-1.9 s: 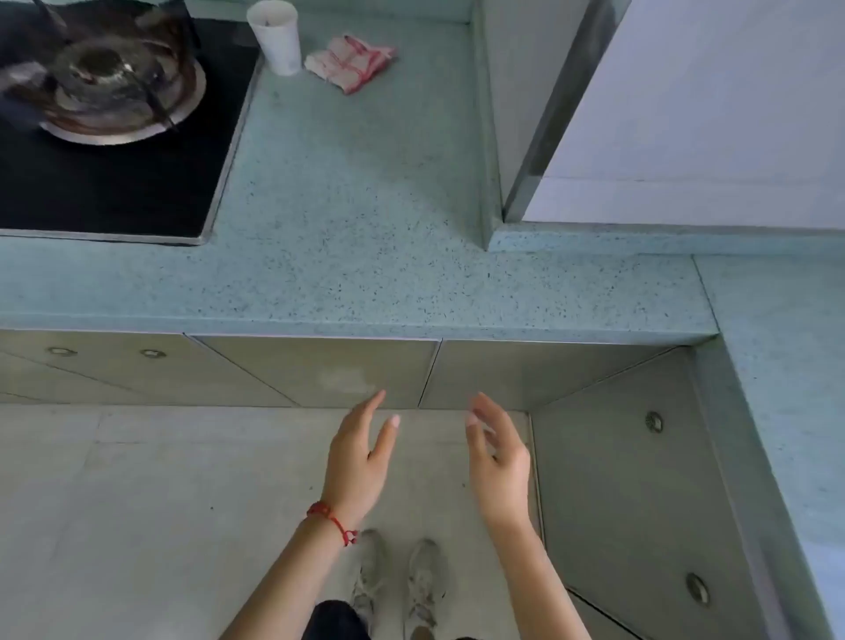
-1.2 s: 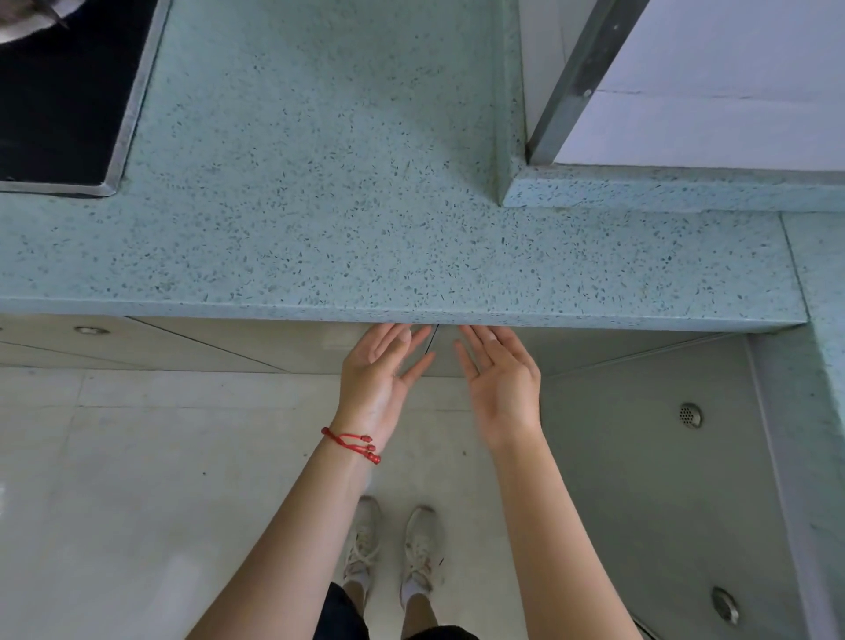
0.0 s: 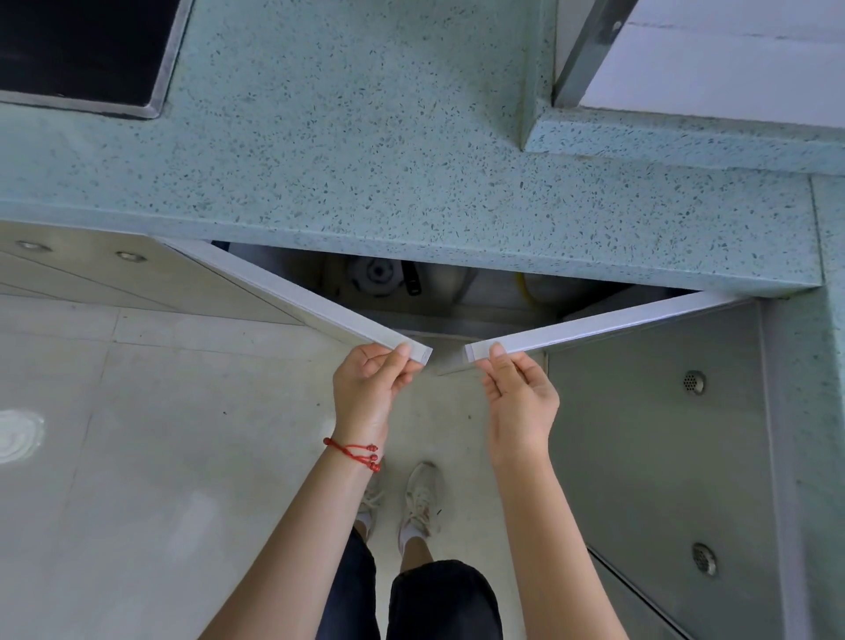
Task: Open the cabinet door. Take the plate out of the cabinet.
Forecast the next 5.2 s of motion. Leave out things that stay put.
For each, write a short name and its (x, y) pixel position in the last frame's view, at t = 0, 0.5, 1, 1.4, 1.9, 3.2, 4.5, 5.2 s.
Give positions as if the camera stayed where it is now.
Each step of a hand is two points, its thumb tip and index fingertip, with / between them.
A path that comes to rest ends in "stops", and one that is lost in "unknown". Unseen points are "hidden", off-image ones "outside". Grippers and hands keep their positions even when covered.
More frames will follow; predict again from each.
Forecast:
cabinet door with pale frame: (306, 311) (290, 337) (282, 360) (269, 361) (263, 368) (228, 397) (182, 341) (182, 341)
cabinet door with pale frame: (591, 327) (600, 360) (612, 401) (620, 428) (613, 431) (635, 460) (633, 374) (633, 374)
left hand: (405, 342)/(402, 353) (375, 391)/(363, 409) (325, 441)/(313, 464) (308, 459)/(292, 481) (320, 455)/(288, 486) (183, 522)/(170, 532) (370, 474)/(357, 434) (358, 332)/(350, 309)
right hand: (493, 346)/(494, 354) (509, 394)/(515, 408) (547, 462)/(554, 478) (577, 505)/(588, 530) (571, 499)/(585, 505) (698, 611)/(702, 599) (428, 471)/(441, 434) (414, 338)/(424, 321)

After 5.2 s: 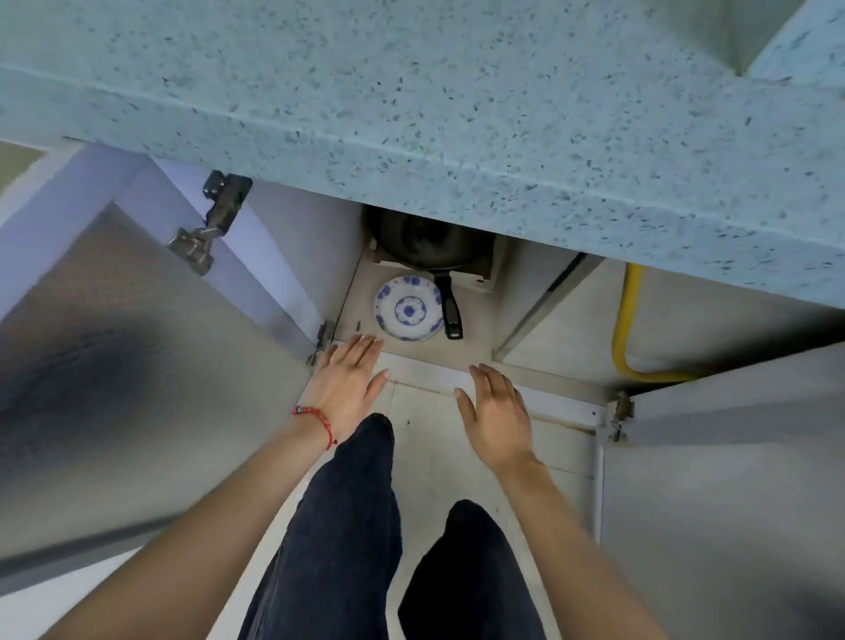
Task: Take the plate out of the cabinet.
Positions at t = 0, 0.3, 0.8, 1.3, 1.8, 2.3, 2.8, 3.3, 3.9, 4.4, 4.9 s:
blue and white floral plate: (409, 309) (409, 309) (409, 309) (409, 309) (408, 312) (409, 318) (402, 341) (383, 347) (390, 330) (407, 310) (413, 314)
left hand: (383, 370)/(377, 339) (388, 350)/(383, 323) (386, 354)/(382, 330) (387, 332)/(383, 310) (386, 317)/(377, 301) (379, 322)/(379, 311) (368, 345)/(365, 333) (343, 352)/(338, 339) (342, 336)/(337, 322) (357, 313)/(351, 296) (360, 321)/(355, 297)
right hand: (459, 390)/(473, 369) (448, 373)/(459, 355) (443, 361)/(452, 345) (433, 332)/(443, 322) (431, 317)/(443, 303) (437, 322)/(442, 313) (432, 342)/(434, 335) (418, 348)/(420, 337) (432, 331)/(436, 318) (454, 313)/(458, 299) (461, 319)/(466, 305)

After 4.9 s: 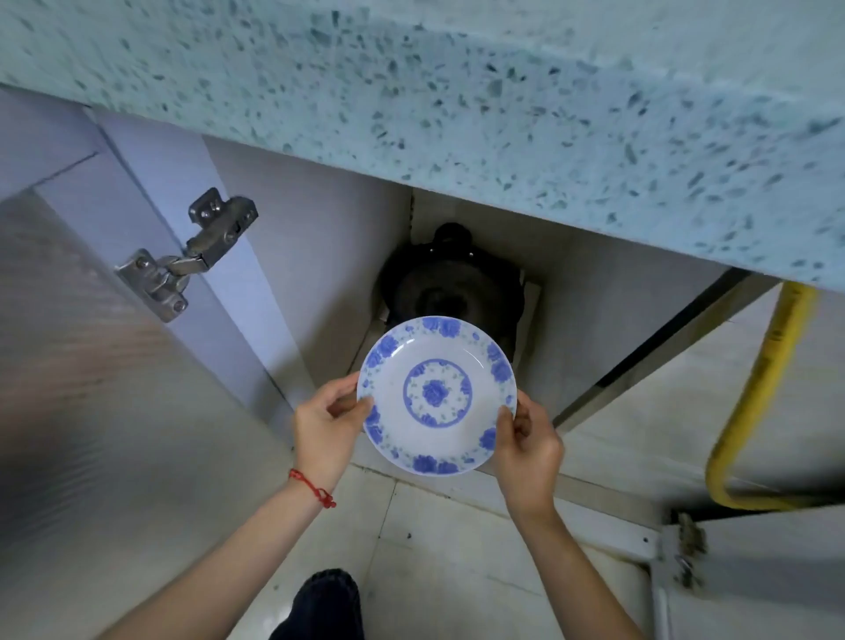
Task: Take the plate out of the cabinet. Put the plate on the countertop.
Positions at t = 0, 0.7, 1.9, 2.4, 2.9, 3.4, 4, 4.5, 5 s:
blue and white floral plate: (437, 395) (458, 511) hidden hidden hidden hidden hidden hidden hidden
left hand: (368, 399)/(365, 368) (329, 533)/(323, 475) unknown
right hand: (499, 406)/(506, 388) (574, 527)/(564, 489) unknown

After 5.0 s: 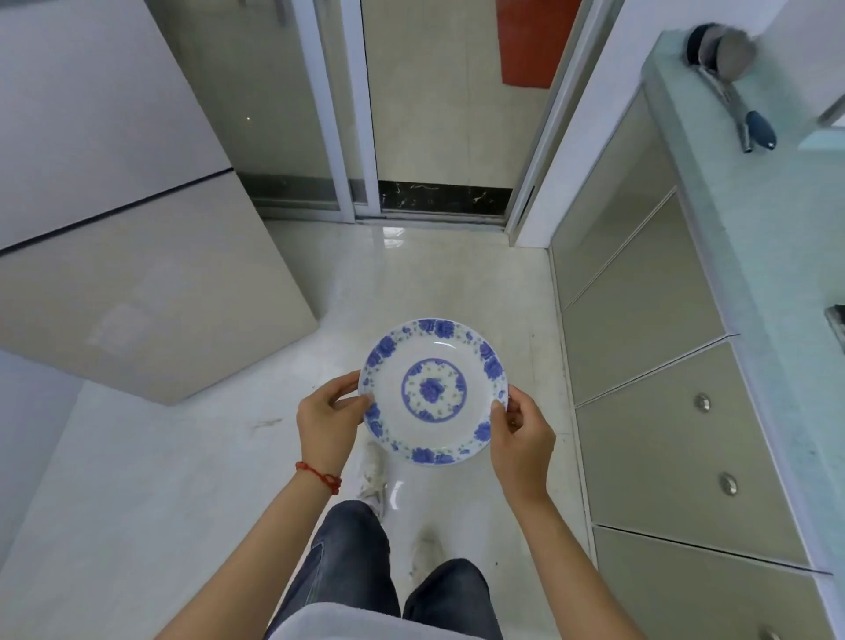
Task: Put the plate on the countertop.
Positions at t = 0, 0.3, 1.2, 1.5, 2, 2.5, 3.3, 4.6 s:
blue and white floral plate: (433, 391) (426, 299) (514, 172) (552, 158) (625, 154) (683, 190) (827, 216) outside
left hand: (367, 394)/(365, 372) (367, 298)/(370, 280) (465, 167)/(467, 155) (507, 147)/(508, 137) (593, 134)/(599, 127) (652, 163)/(668, 158) (783, 188)/(797, 180) (835, 189)/(844, 185)
right hand: (497, 402)/(495, 386) (482, 312)/(477, 307) (557, 190)/(556, 171) (592, 179)/(590, 166) (653, 186)/(657, 161) (700, 227)/(713, 207) outside outside

